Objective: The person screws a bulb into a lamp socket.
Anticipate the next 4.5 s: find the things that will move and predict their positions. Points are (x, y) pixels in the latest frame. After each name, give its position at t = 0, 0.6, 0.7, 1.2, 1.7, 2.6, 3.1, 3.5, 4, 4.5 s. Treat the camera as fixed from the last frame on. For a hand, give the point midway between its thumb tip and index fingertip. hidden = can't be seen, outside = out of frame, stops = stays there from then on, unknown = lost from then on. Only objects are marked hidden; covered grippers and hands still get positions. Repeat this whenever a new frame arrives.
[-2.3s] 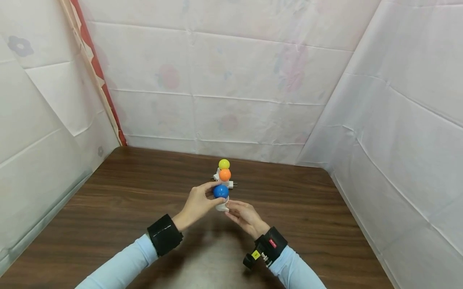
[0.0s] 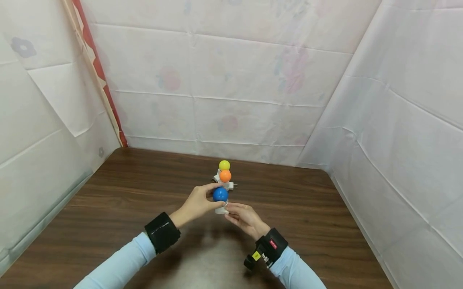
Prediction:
blue light bulb: (220, 195) (220, 197) (220, 197) (222, 196) (221, 196) (220, 196) (220, 198) (225, 197) (220, 203) (217, 204)
left hand: (218, 195) (217, 198) (216, 198) (217, 196) (217, 196) (216, 196) (216, 198) (215, 203) (214, 208) (210, 208)

